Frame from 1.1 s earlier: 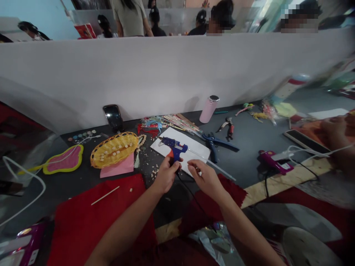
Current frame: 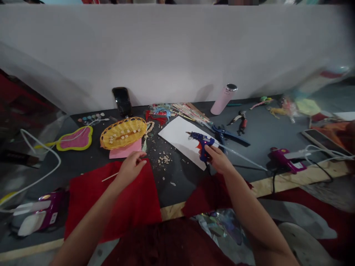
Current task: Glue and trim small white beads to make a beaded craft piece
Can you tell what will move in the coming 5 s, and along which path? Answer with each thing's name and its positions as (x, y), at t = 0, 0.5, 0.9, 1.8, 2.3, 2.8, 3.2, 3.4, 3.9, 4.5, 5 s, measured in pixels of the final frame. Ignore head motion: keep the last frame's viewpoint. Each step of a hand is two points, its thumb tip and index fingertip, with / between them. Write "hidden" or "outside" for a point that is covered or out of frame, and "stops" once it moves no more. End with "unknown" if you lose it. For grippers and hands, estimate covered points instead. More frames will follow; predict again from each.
small white bead: (138, 172) (138, 172) (138, 172) (138, 172) (138, 172) (138, 172) (138, 172) (138, 172) (138, 172) (138, 172) (144, 161)
tiny pale craft piece: hidden hidden (173, 145) (175, 136) (183, 137) (183, 138) (181, 138) (178, 135) (162, 137) (130, 154) (136, 159)
left hand: (144, 160)/(146, 154) (167, 164)/(169, 166) (174, 146)/(174, 146) (176, 138)/(177, 137) (182, 140)/(184, 140) (182, 140)/(183, 141) (181, 139)/(182, 139) (178, 137)/(178, 136) (162, 140)/(162, 138) (130, 157)/(131, 153) (134, 163)/(136, 159)
right hand: (205, 146)/(202, 148) (202, 147)/(199, 149) (203, 148)/(200, 149) (205, 147)/(201, 149) (204, 146)/(202, 151) (205, 146)/(202, 151) (204, 146)/(202, 153) (203, 147)/(202, 155) (194, 158)/(192, 159) (137, 177)/(139, 171) (145, 167)/(144, 164)

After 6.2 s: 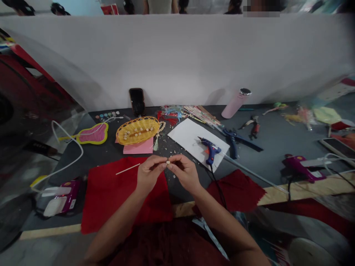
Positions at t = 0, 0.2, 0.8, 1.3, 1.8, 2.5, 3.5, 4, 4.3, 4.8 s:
small white bead: (168, 162) (169, 162) (169, 173) (169, 172) (169, 169) (170, 169) (165, 165) (158, 157) (150, 148) (154, 153)
left hand: (166, 165)/(166, 159) (165, 164)/(166, 160) (168, 174)/(168, 174) (168, 173)/(169, 174) (167, 170)/(169, 170) (169, 170)/(171, 170) (165, 166)/(166, 165) (155, 156)/(157, 157) (148, 149)/(150, 149) (153, 155)/(154, 155)
right hand: (169, 165)/(169, 161) (170, 166)/(169, 162) (171, 176)/(168, 173) (171, 176)/(168, 170) (172, 171)/(169, 168) (172, 171)/(168, 169) (176, 168)/(173, 160) (172, 172)/(172, 176) (192, 182)/(196, 192) (192, 147)/(188, 146)

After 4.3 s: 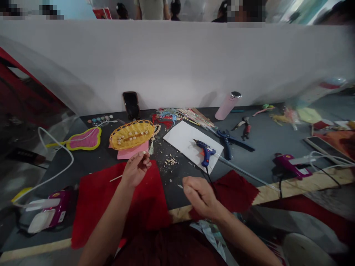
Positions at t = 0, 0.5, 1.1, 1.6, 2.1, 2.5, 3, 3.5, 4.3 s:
small white bead: (145, 153) (150, 158) (151, 158) (159, 161) (157, 168) (158, 167) (158, 164) stops
left hand: (143, 154)/(145, 154) (148, 160)/(150, 160) (150, 161)/(152, 161) (157, 164)/(158, 164) (157, 167)/(158, 168) (157, 167)/(156, 171) (156, 165)/(158, 165) (157, 167)/(157, 165) (155, 166)/(157, 163)
right hand: (188, 186)/(192, 196) (187, 150)/(183, 150) (184, 150)/(181, 145) (170, 155)/(169, 156) (158, 170)/(153, 164) (158, 169)/(154, 166) (159, 165)/(156, 163) (160, 165)/(155, 163) (161, 162)/(162, 162)

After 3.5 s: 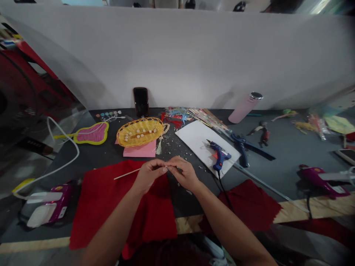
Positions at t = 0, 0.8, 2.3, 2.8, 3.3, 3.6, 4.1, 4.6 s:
small white bead: (167, 168) (167, 165) (166, 165) (166, 165) (166, 165) (167, 167) (167, 166) (159, 160)
left hand: (167, 169)/(166, 166) (164, 167)/(166, 164) (165, 166)/(166, 168) (165, 165)/(166, 165) (165, 165)/(166, 169) (166, 167)/(167, 168) (165, 165)/(166, 167) (158, 161)/(159, 162)
right hand: (170, 167)/(164, 164) (172, 163)/(172, 163) (168, 168)/(164, 163) (169, 168)/(165, 165) (169, 168)/(164, 165) (169, 169)/(163, 163) (170, 167)/(166, 162) unknown

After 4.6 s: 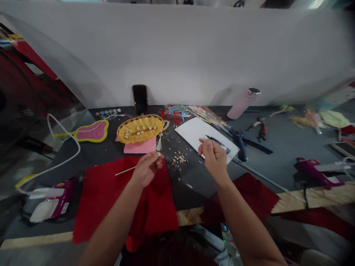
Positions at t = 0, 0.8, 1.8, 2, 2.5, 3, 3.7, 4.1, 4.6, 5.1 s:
small white bead: (159, 154) (166, 157) (170, 157) (170, 158) (172, 159) (175, 162) (174, 163) (174, 161) (166, 155) (174, 162)
left hand: (159, 155)/(160, 156) (165, 158)/(166, 159) (169, 159)/(170, 159) (170, 160)/(171, 160) (171, 160)/(172, 160) (173, 162)/(174, 163) (174, 165)/(174, 164) (174, 162)/(173, 163) (167, 155)/(168, 157) (174, 163)/(175, 163)

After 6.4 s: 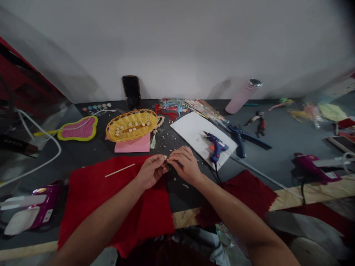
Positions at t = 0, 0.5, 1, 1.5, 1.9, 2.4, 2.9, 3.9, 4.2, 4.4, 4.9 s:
blue hot glue gun: (217, 145) (217, 145) (217, 145) (217, 145) (217, 146) (222, 142) (187, 153) stops
small white bead: (166, 157) (168, 159) (165, 156) (164, 156) (164, 157) (161, 153) stops
left hand: (165, 159)/(166, 160) (166, 159)/(166, 160) (164, 157)/(166, 157) (163, 158)/(165, 158) (163, 158)/(165, 159) (160, 155)/(161, 154) (157, 151)/(158, 152) unknown
right hand: (170, 161)/(169, 160) (175, 158)/(174, 157) (184, 151)/(183, 152) (217, 149)/(223, 154) (217, 150)/(223, 158) (221, 151)/(216, 146) (191, 162)/(184, 164) (186, 164)/(182, 167) stops

